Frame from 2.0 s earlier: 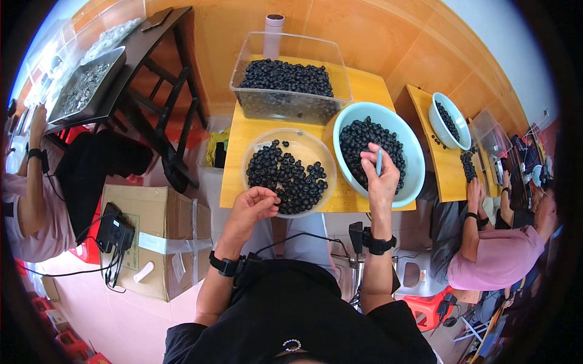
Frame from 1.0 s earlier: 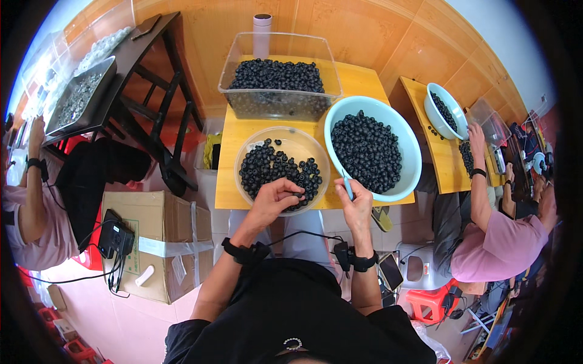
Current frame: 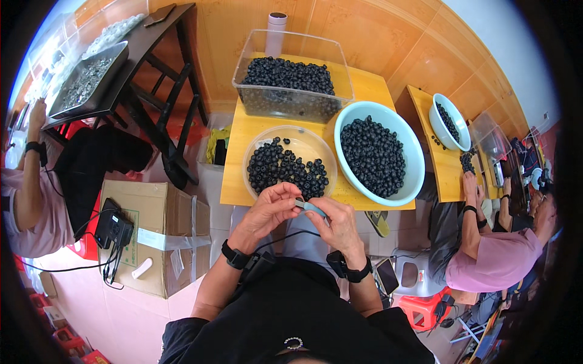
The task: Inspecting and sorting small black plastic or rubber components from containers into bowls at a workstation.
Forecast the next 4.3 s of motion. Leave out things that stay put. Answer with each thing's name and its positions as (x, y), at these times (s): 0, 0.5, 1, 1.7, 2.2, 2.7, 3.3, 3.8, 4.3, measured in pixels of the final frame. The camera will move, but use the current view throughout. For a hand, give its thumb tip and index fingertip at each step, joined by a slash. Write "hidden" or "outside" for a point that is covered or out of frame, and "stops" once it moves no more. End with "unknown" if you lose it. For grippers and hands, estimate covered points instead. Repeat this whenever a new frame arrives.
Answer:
light blue trimming knife: (312, 209) (318, 189) (318, 207) (346, 192) (378, 174) (383, 178) (382, 180) (313, 209) (307, 209)
small black plastic component: (300, 200) (298, 212) (300, 210) (329, 193) hidden hidden hidden hidden hidden
left hand: (292, 199)/(296, 193) (291, 207)/(292, 204) (294, 208)/(292, 202) (292, 209)/(291, 203) (269, 194)/(268, 188) (284, 198)/(283, 193) (287, 189)/(287, 187) (286, 196)/(292, 188) (285, 198)/(291, 192)
right hand: (307, 213)/(310, 205) (317, 197)/(320, 191) (302, 214)/(305, 203) (329, 199)/(331, 189) (367, 173)/(372, 161) (368, 172)/(369, 169) (367, 173)/(367, 170) (306, 212)/(308, 201) (301, 214)/(306, 203)

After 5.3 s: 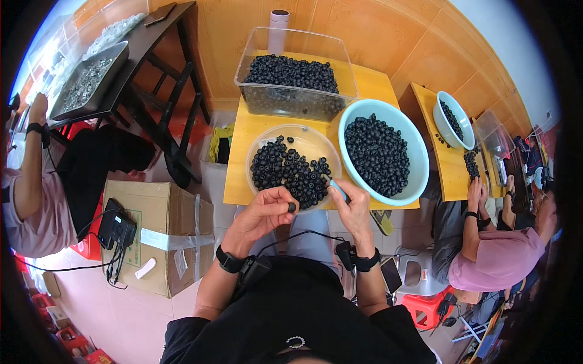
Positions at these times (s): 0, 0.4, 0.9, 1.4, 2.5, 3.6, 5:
light blue trimming knife: (337, 188) (314, 212) (315, 214) (386, 155) (378, 169) (319, 201) (328, 188)
small black plastic component: (291, 207) (299, 214) (302, 218) hidden hidden hidden hidden
small black plastic component: hidden hidden hidden hidden (295, 189) (297, 190) (291, 204)
left hand: (286, 207)/(287, 202) (292, 212)/(293, 202) (295, 217)/(296, 207) (273, 198)/(275, 195) (290, 185)/(296, 182) (289, 188)/(295, 182) (284, 202)/(286, 197)
right hand: (328, 189)/(331, 185) (298, 220)/(299, 209) (301, 224)/(300, 215) (369, 160)/(375, 145) (364, 169)/(365, 165) (316, 201)/(315, 193) (326, 190)/(326, 183)

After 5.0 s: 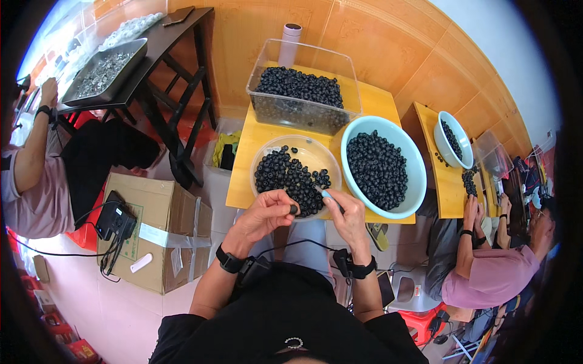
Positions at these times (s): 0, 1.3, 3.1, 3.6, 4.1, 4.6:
light blue trimming knife: (329, 197) (312, 223) (314, 212) (313, 212) (331, 200) (317, 217)
small black plastic component: (293, 209) (298, 220) (302, 200) (300, 203) (298, 220) (305, 215)
left hand: (287, 207)/(288, 202) (296, 218)/(296, 211) (292, 198)/(297, 192) (293, 202)/(297, 196) (292, 213)/(294, 209) (296, 213)/(296, 206)
right hand: (327, 199)/(328, 193) (303, 228)/(304, 214) (312, 216)/(314, 205) (311, 217)/(314, 207) (327, 203)/(328, 196) (305, 220)/(308, 210)

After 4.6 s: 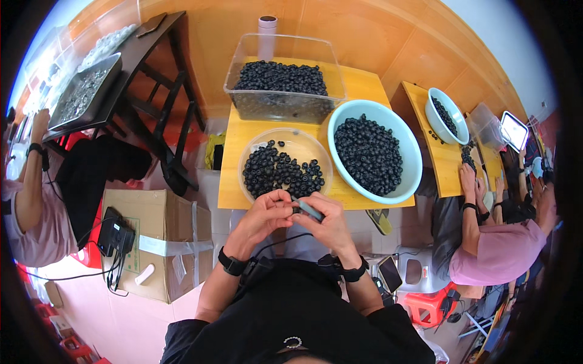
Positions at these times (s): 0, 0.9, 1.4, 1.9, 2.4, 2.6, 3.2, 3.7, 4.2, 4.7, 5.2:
light blue trimming knife: (309, 210) (305, 216) (305, 214) (319, 202) (304, 216) (303, 216) (308, 218) (318, 211) (303, 219) stops
left hand: (287, 208)/(286, 201) (283, 205)/(286, 200) (282, 205)/(285, 200) (283, 212)/(284, 208) (281, 207)/(284, 200) (281, 208)/(283, 202) (290, 220)/(288, 208) (289, 219)/(289, 210) (282, 208)/(284, 202) stops
right hand: (296, 214)/(298, 203) (301, 221)/(303, 212) (300, 217)/(303, 209) (314, 205)/(317, 200) (300, 221)/(303, 211) (300, 219)/(304, 211) (295, 223)/(297, 212) (301, 216)/(299, 214) (299, 224)/(305, 215) (300, 223)/(306, 214) (297, 224)/(302, 217)

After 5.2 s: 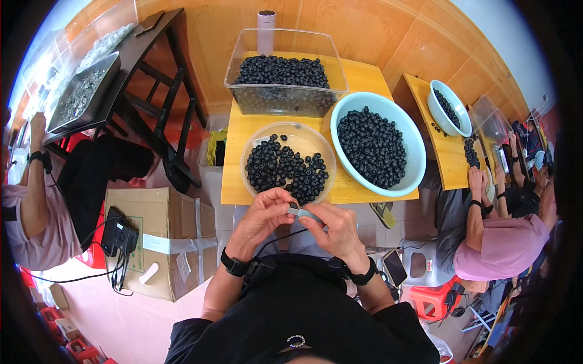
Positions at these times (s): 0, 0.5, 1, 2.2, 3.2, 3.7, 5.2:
light blue trimming knife: (305, 214) (306, 214) (329, 191) (364, 181) (378, 173) (378, 173) (312, 201)
small black plastic component: (293, 206) (292, 206) (291, 212) (350, 176) hidden hidden hidden
left hand: (285, 205)/(288, 198) (284, 206)/(286, 200) (286, 214)/(285, 208) (288, 198)/(286, 192) (289, 186)/(295, 181) (288, 184)/(293, 178) (289, 193)/(292, 187)
right hand: (302, 219)/(307, 211) (302, 219)/(306, 211) (325, 193)/(328, 192) (346, 185)/(349, 173) (372, 172)/(376, 168) (371, 174)/(375, 169) (310, 206)/(312, 196)

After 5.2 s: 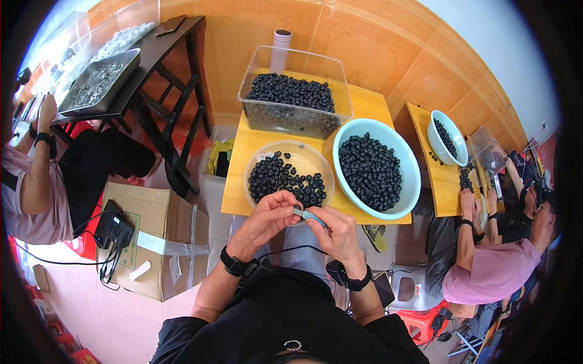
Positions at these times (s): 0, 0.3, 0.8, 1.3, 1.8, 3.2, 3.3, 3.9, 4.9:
light blue trimming knife: (311, 217) (319, 195) (309, 219) (307, 219) (309, 224) (367, 190) (360, 192) (311, 215) (325, 197)
small black plastic component: (298, 208) (295, 221) (294, 209) (294, 211) hidden hidden hidden hidden hidden
small black plastic component: hidden hidden hidden hidden hidden (298, 199) (298, 199) (299, 206) (284, 217)
left hand: (290, 208)/(292, 202) (289, 216)/(290, 211) (286, 208)/(287, 202) (286, 209)/(288, 203) (291, 221)/(292, 210) (295, 203)/(299, 194) (292, 201)/(298, 193) (290, 206)/(294, 199) (277, 216)/(280, 213)
right hand: (309, 221)/(311, 212) (317, 207)/(319, 201) (307, 223)/(309, 214) (305, 223)/(307, 216) (301, 227)/(302, 213) (361, 192)/(361, 186) (357, 195)/(356, 188) (308, 219)/(308, 209) (322, 198)/(323, 192)

